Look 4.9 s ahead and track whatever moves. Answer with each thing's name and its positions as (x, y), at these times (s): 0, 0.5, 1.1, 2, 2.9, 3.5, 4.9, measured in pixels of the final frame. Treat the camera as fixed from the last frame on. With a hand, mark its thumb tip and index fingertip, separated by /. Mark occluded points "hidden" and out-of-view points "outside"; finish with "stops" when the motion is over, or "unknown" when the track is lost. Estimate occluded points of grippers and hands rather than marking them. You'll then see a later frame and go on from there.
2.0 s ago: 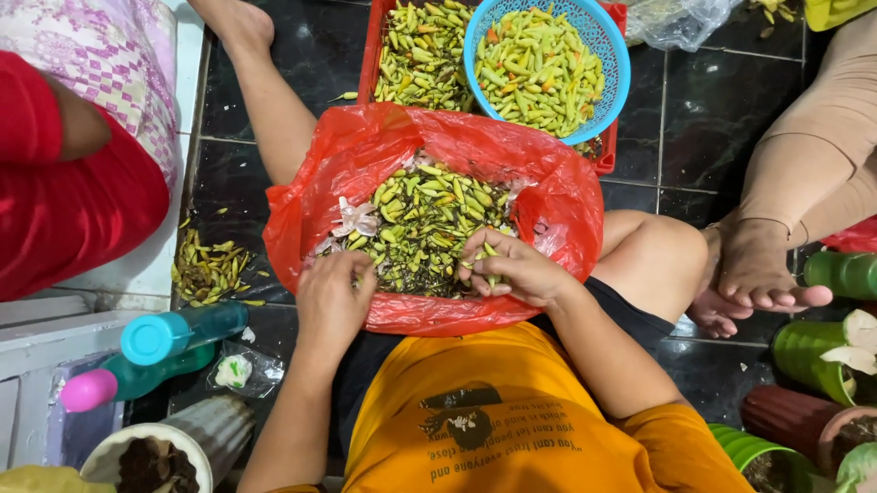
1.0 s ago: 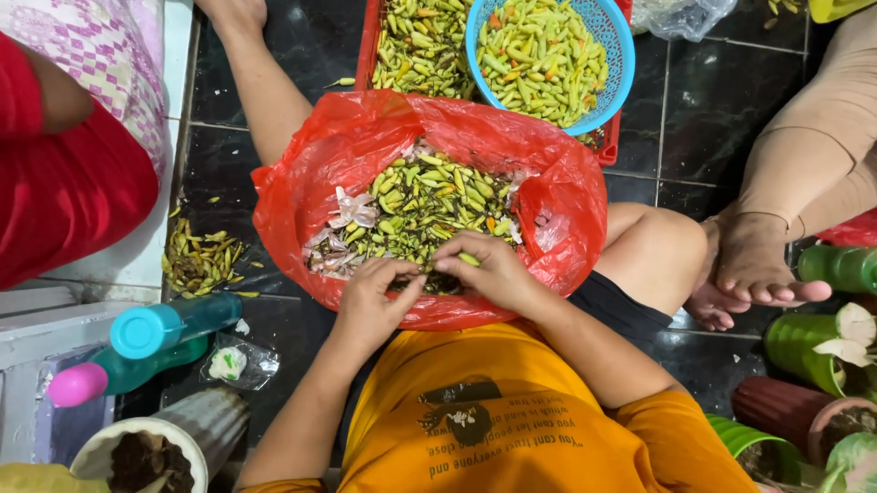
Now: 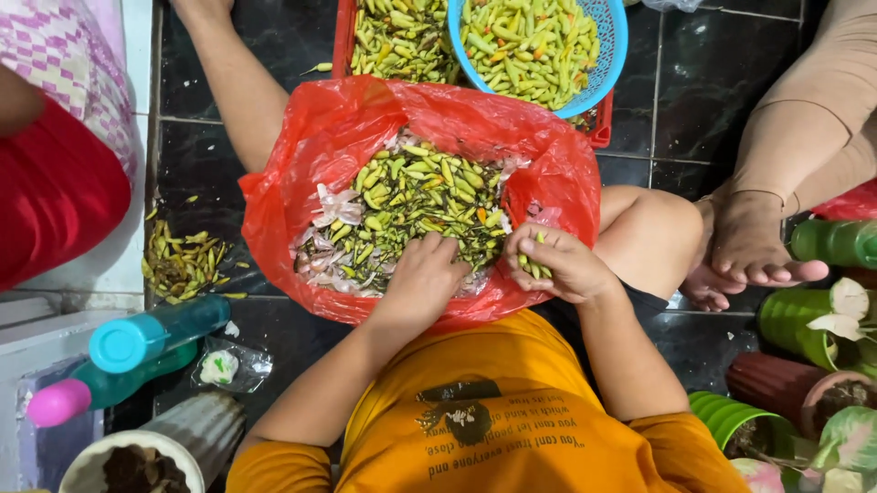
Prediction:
handful of green chili peppers: (534, 263) (484, 256) (510, 246) (488, 256) (493, 259) (479, 241) (478, 246)
left hand: (467, 277)/(463, 273) (449, 271)/(456, 261) (432, 265)/(450, 259) (437, 284)/(434, 275) (432, 292)/(437, 284) (435, 264)/(426, 255) (428, 261)/(427, 261)
right hand: (526, 239)/(513, 248) (465, 266)/(460, 250) (496, 230)/(494, 219) (461, 263)/(459, 257) (475, 272)/(468, 266) (458, 253)/(451, 238) (448, 262)/(443, 252)

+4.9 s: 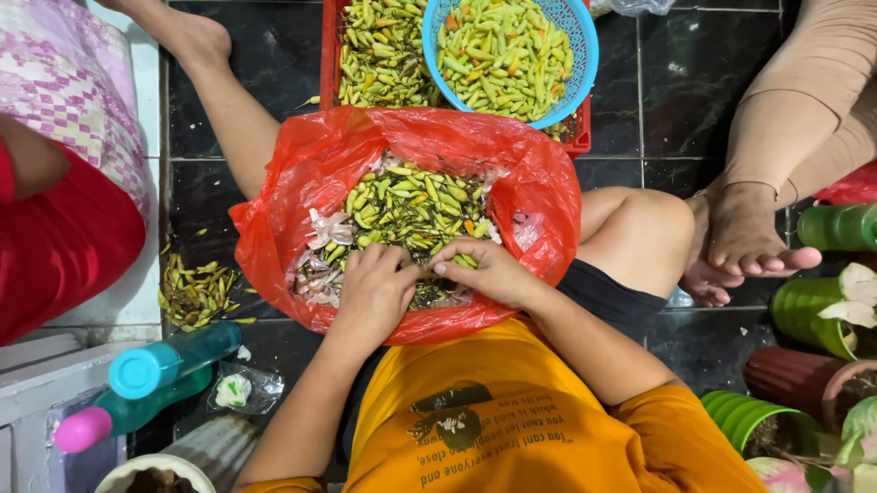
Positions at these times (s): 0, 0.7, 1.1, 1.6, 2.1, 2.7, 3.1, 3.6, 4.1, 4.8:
handful of green chili peppers: (465, 260) (454, 258) (447, 256) (454, 284) (442, 274) hidden hidden hidden hidden hidden
handful of green chili peppers: hidden hidden hidden hidden hidden hidden hidden (404, 262) (412, 266) (480, 236)
left hand: (418, 277)/(418, 277) (389, 271)/(384, 260) (421, 284)/(421, 283) (421, 302)/(425, 303) (408, 305)/(408, 304) (383, 278)/(376, 271) (405, 277)/(390, 270) (389, 284)/(380, 277) (408, 276)/(404, 273) (443, 283)/(432, 275)
right hand: (437, 277)/(431, 268) (421, 270)/(426, 272) (426, 264)/(423, 256) (431, 280)/(434, 288) (417, 287)/(414, 285) (502, 54)/(501, 29) (405, 237)/(400, 238) (415, 266)/(418, 254) (423, 262)/(418, 255) (477, 217)/(469, 209)

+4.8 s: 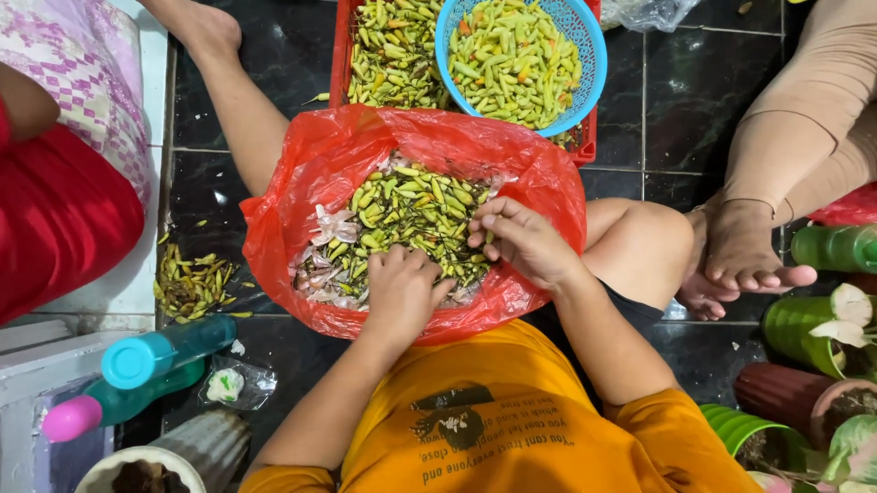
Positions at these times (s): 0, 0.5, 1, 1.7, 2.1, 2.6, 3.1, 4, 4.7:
handful of green chili peppers: (489, 238) (451, 265) (453, 263) (484, 248) (473, 256) (458, 266) (463, 247) (470, 263) (534, 239)
left hand: (450, 284)/(438, 275) (448, 275)/(443, 264) (451, 272)/(443, 275) (441, 276)/(442, 268) (431, 277)/(429, 263) (449, 276)/(453, 268) (447, 280)/(452, 286) (451, 281)/(434, 264) (425, 281)/(433, 277)
right hand: (487, 219)/(479, 211) (452, 274)/(446, 260) (460, 249)/(453, 249) (490, 229)/(478, 233) (453, 268)/(469, 263) (460, 274)/(450, 263) (471, 244)/(453, 243) (466, 273)/(464, 261) (542, 229)/(531, 221)

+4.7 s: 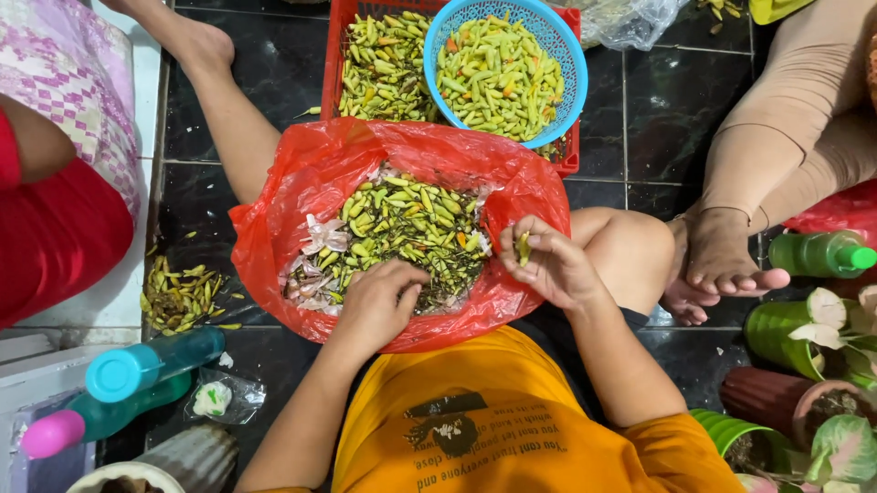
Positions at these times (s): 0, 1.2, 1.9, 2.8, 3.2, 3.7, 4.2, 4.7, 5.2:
handful of green chili peppers: (523, 248) (480, 253) (462, 256) (477, 264) (459, 272) (493, 257) (483, 276) (462, 272) (467, 274)
left hand: (418, 290)/(425, 287) (455, 263)/(459, 245) (430, 263)/(434, 263) (426, 281)/(431, 264) (428, 272)/(430, 279) (403, 291)/(411, 287) (430, 282)/(419, 281) (424, 282)/(424, 279) (422, 302)/(427, 300)
right hand: (531, 238)/(520, 230) (469, 259)/(466, 245) (455, 262)/(450, 247) (456, 278)/(455, 263) (443, 283)/(443, 272) (496, 259)/(489, 240) (476, 254)/(466, 258) (438, 287)/(435, 272) (454, 281)/(443, 277)

